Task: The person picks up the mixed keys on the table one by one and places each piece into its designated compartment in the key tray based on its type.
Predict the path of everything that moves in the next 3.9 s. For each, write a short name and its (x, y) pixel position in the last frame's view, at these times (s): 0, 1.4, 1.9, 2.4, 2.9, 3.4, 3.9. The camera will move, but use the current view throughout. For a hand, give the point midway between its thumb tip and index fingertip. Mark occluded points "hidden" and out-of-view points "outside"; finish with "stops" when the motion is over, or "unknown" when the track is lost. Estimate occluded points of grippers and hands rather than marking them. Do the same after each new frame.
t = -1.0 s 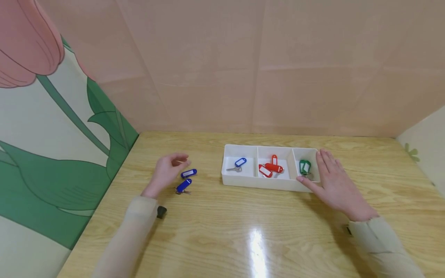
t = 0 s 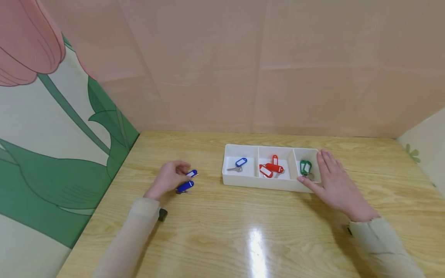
key with blue tag: (191, 174) (191, 176) (191, 174) (192, 172) (195, 169) (200, 165) (205, 163)
left hand: (199, 172) (200, 171) (200, 169) (200, 167) (203, 164) (207, 161) (211, 159)

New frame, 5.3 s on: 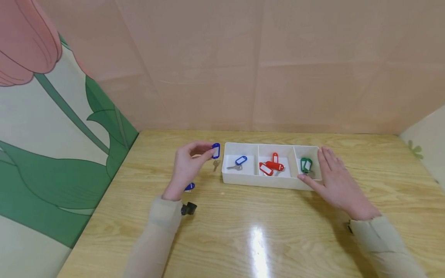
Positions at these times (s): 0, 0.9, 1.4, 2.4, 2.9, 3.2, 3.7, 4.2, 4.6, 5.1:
key with blue tag: (216, 153) (229, 150) (239, 146) (245, 153) (248, 161) stops
left hand: (222, 148) (235, 144) (246, 140) (254, 148) (252, 145) (250, 145) (241, 144) (230, 141) (224, 142) (218, 146)

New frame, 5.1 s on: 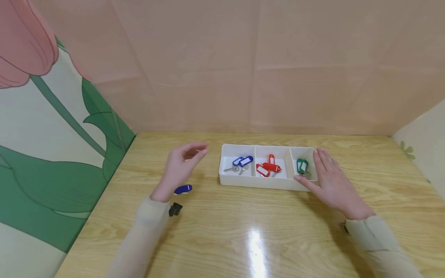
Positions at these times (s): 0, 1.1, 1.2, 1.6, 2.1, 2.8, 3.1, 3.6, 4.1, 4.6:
key with blue tag: (183, 189) (183, 189) (183, 189) (183, 189) (183, 189) (183, 190) (183, 189) (184, 189) (186, 186) (188, 181)
left hand: (215, 148) (202, 164) (202, 165) (197, 170) (195, 178) (195, 188) (196, 189) (195, 191) (196, 190) (199, 183)

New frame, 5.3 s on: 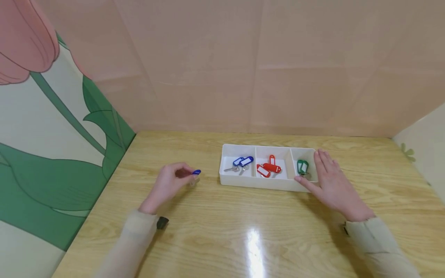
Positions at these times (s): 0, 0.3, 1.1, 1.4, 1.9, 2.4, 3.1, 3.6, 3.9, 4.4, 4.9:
key with blue tag: (196, 174) (199, 170) (208, 159) (212, 158) (221, 152) (229, 148) (233, 144) (233, 147) (231, 151) (229, 154) (231, 154)
left hand: (204, 175) (207, 170) (216, 157) (220, 154) (229, 148) (236, 143) (242, 140) (241, 143) (239, 145) (237, 149) (238, 149)

